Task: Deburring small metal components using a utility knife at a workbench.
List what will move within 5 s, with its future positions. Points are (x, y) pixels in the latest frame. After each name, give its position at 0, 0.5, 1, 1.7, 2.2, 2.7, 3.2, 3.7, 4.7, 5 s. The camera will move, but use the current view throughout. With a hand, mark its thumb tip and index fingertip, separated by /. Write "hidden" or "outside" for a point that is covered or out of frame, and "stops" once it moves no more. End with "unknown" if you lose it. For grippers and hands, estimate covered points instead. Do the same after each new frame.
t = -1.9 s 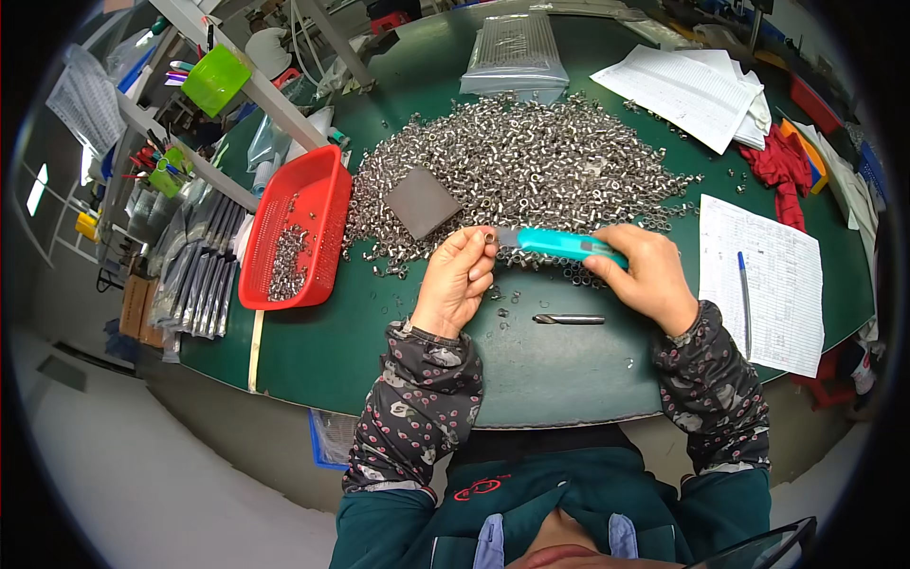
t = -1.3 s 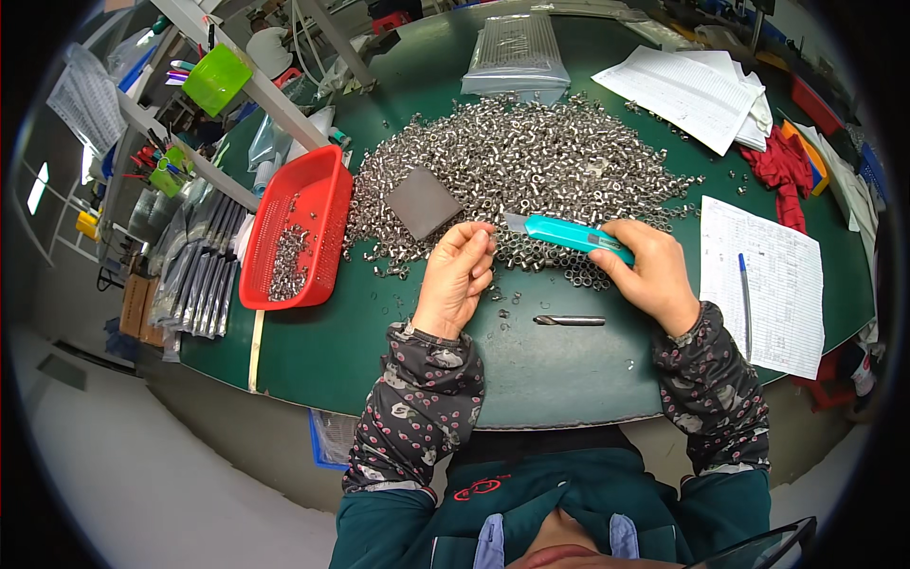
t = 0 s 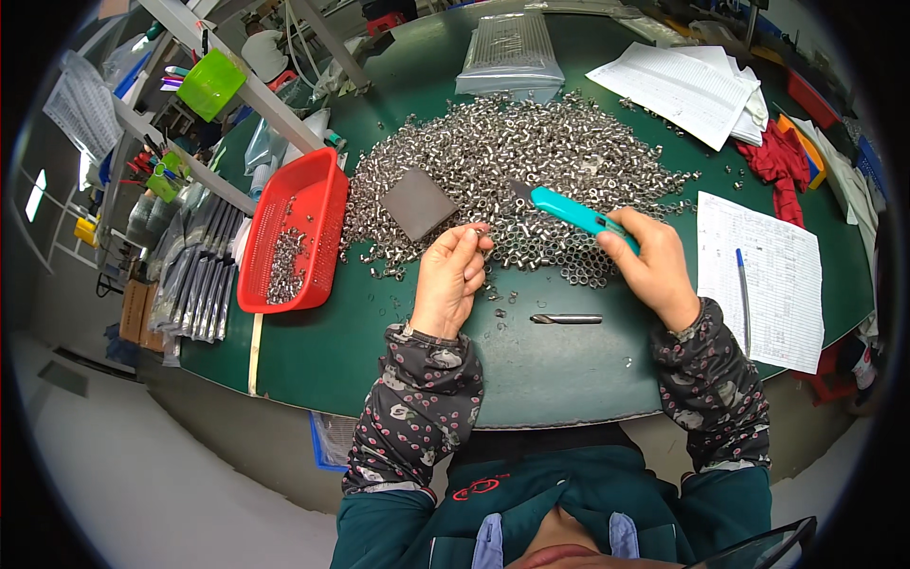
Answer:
teal utility knife: (576, 215) (576, 216) (577, 217) (576, 207) (571, 217) (533, 236) (535, 238) (566, 215) (559, 251) (556, 254)
small metal ring: hidden hidden hidden hidden (509, 247) (538, 258) (543, 266) (524, 248) (486, 231) (485, 233)
left hand: (470, 233)/(483, 228) (465, 230)/(486, 225) (459, 231)/(478, 231) (568, 290)/(564, 281) (503, 247)/(506, 247) (527, 255)/(532, 248) (536, 262)/(542, 258) (514, 243)/(526, 246) (470, 230)/(479, 226) (471, 230)/(482, 227)

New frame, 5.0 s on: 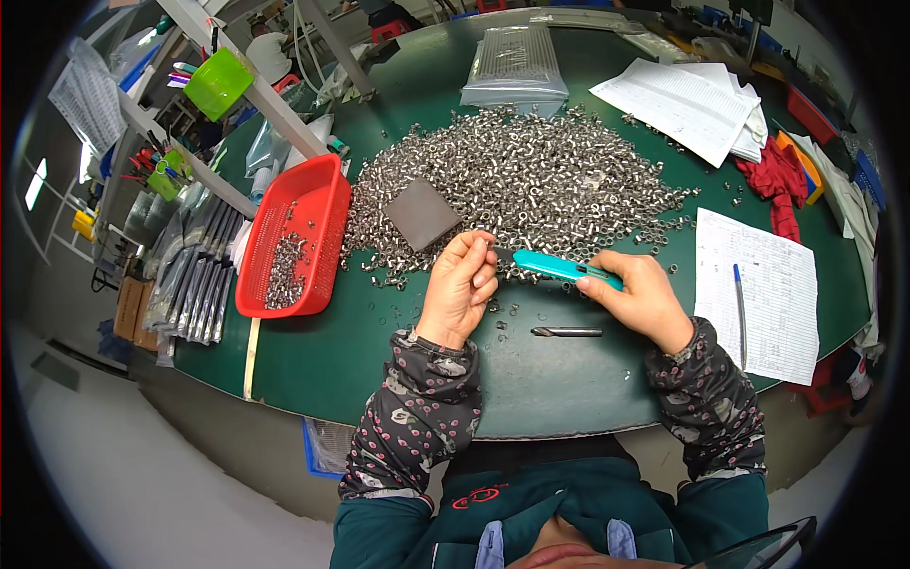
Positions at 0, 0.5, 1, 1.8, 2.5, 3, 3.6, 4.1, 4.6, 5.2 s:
teal utility knife: (559, 267) (557, 267) (559, 266) (559, 265) (561, 268) (564, 270) (572, 276) (575, 258) (563, 265) (557, 270)
small metal ring: (489, 245) (489, 247) (491, 251) (490, 251) (490, 256) (497, 266) (511, 288) (502, 257) (493, 247) (491, 246)
left hand: (476, 242)/(486, 238) (478, 242)/(487, 242) (478, 242)/(488, 246) (479, 240)/(487, 251) (481, 239)/(490, 256) (492, 253)/(488, 273) (511, 277)/(501, 294) (492, 250)/(501, 260) (480, 246)/(487, 238) (481, 245)/(486, 241)
right hand: (580, 287)/(591, 277) (581, 284)/(593, 274) (584, 282)/(595, 266) (585, 282)/(599, 263) (586, 283)/(599, 261) (596, 281)/(606, 256) (610, 285)/(616, 255) (609, 273)/(618, 245) (586, 283)/(598, 274) (580, 286)/(588, 280)

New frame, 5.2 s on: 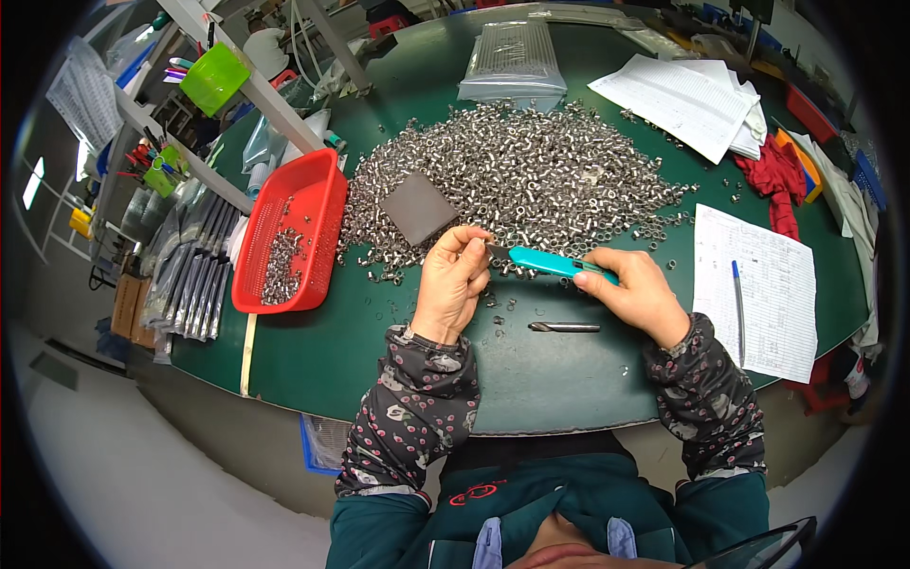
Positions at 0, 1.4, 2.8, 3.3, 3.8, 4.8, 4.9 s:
teal utility knife: (555, 265) (558, 257) (560, 258) (559, 260) (572, 241) (579, 214) (579, 214)
left hand: (478, 240)/(483, 236) (475, 240)/(487, 242) (467, 233)/(488, 234) (472, 234)/(489, 239) (475, 239)/(488, 241) (551, 278)/(545, 274) (549, 274)/(543, 272)
right hand: (577, 281)/(586, 276) (584, 275)/(595, 254) (584, 276)/(599, 265) (582, 278)/(597, 268) (590, 263)/(608, 257) (599, 239)/(609, 232) (598, 239)/(608, 232)

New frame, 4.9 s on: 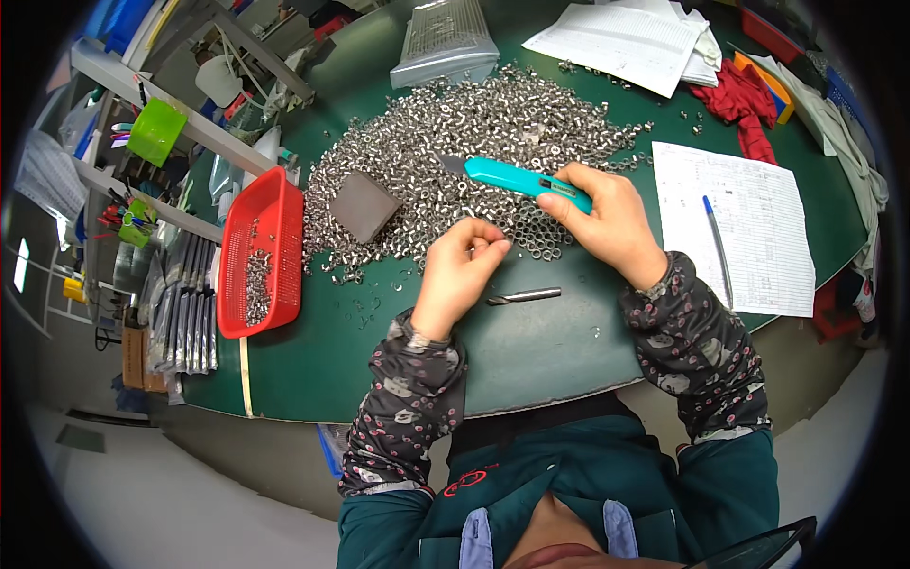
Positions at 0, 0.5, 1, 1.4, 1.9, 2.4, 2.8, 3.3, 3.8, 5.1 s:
teal utility knife: (518, 179) (511, 214) (510, 228) (509, 230) (512, 213) (512, 215) (507, 232) (511, 236) (514, 237) (518, 216)
small metal ring: hidden (438, 225) (435, 223) (435, 227) (432, 225) (435, 221) (437, 229) (440, 237) (450, 249) (445, 229)
left hand: (504, 246)/(498, 244) (427, 227)/(435, 219) (420, 224)/(432, 216) (420, 222)/(436, 225) (414, 217)/(434, 229) (420, 222)/(434, 223) (419, 221)/(437, 226) (431, 224)/(438, 242) (447, 238)/(439, 261) (430, 225)/(443, 236)
right hand: (541, 201)/(555, 191) (536, 232)/(552, 217) (535, 242)/(550, 225) (533, 244)/(551, 228) (539, 230)/(557, 215) (538, 232)/(557, 217) (537, 245)/(552, 226) (539, 247)/(553, 228) (547, 243)/(557, 216) (555, 226)/(562, 198)

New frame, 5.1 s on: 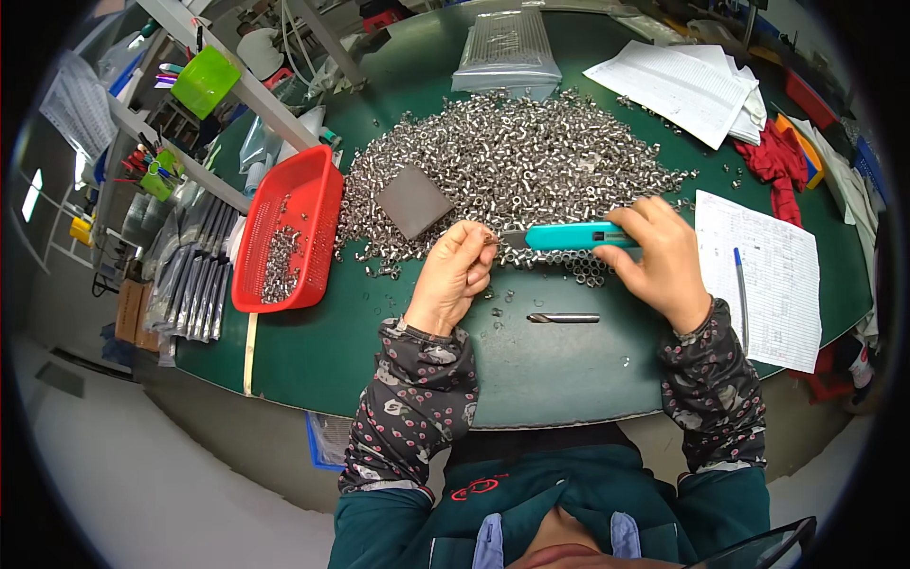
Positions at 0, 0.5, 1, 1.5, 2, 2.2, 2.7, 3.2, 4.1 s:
teal utility knife: (570, 236) (557, 249) (557, 249) (556, 246) (556, 246) (555, 245) (568, 229) (560, 240) (568, 225)
right hand: (603, 252)/(614, 226) (582, 265)/(594, 255) (582, 265)/(594, 252) (583, 262)/(598, 245) (584, 262)/(599, 242) (583, 261)/(598, 241) (592, 248)/(608, 235) (586, 259)/(602, 243) (589, 244)/(606, 239)

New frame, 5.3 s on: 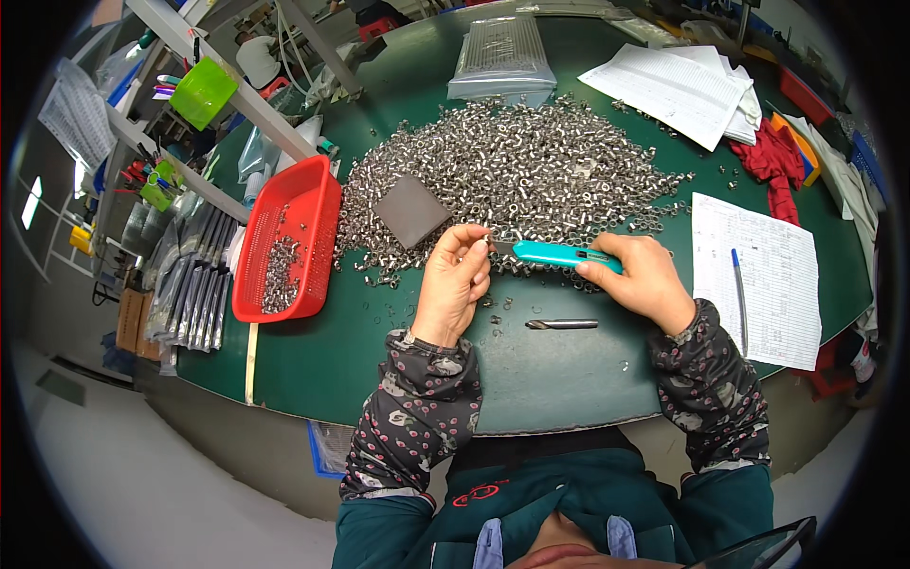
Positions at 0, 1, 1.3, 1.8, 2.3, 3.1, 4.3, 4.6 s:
teal utility knife: (557, 255) (578, 205) (574, 216) (567, 233) (557, 252) stops
small metal ring: hidden hidden hidden (485, 233) (484, 234) (486, 243) (486, 252) (491, 262)
left hand: (482, 243)/(484, 233) (570, 294)/(568, 287) (562, 276)/(558, 276) (473, 232)/(483, 226) (468, 229)/(482, 229) (471, 230)/(486, 239) (479, 233)/(482, 255) (487, 243)/(482, 262)
right hand: (581, 271)/(596, 262) (596, 231)/(610, 227) unknown

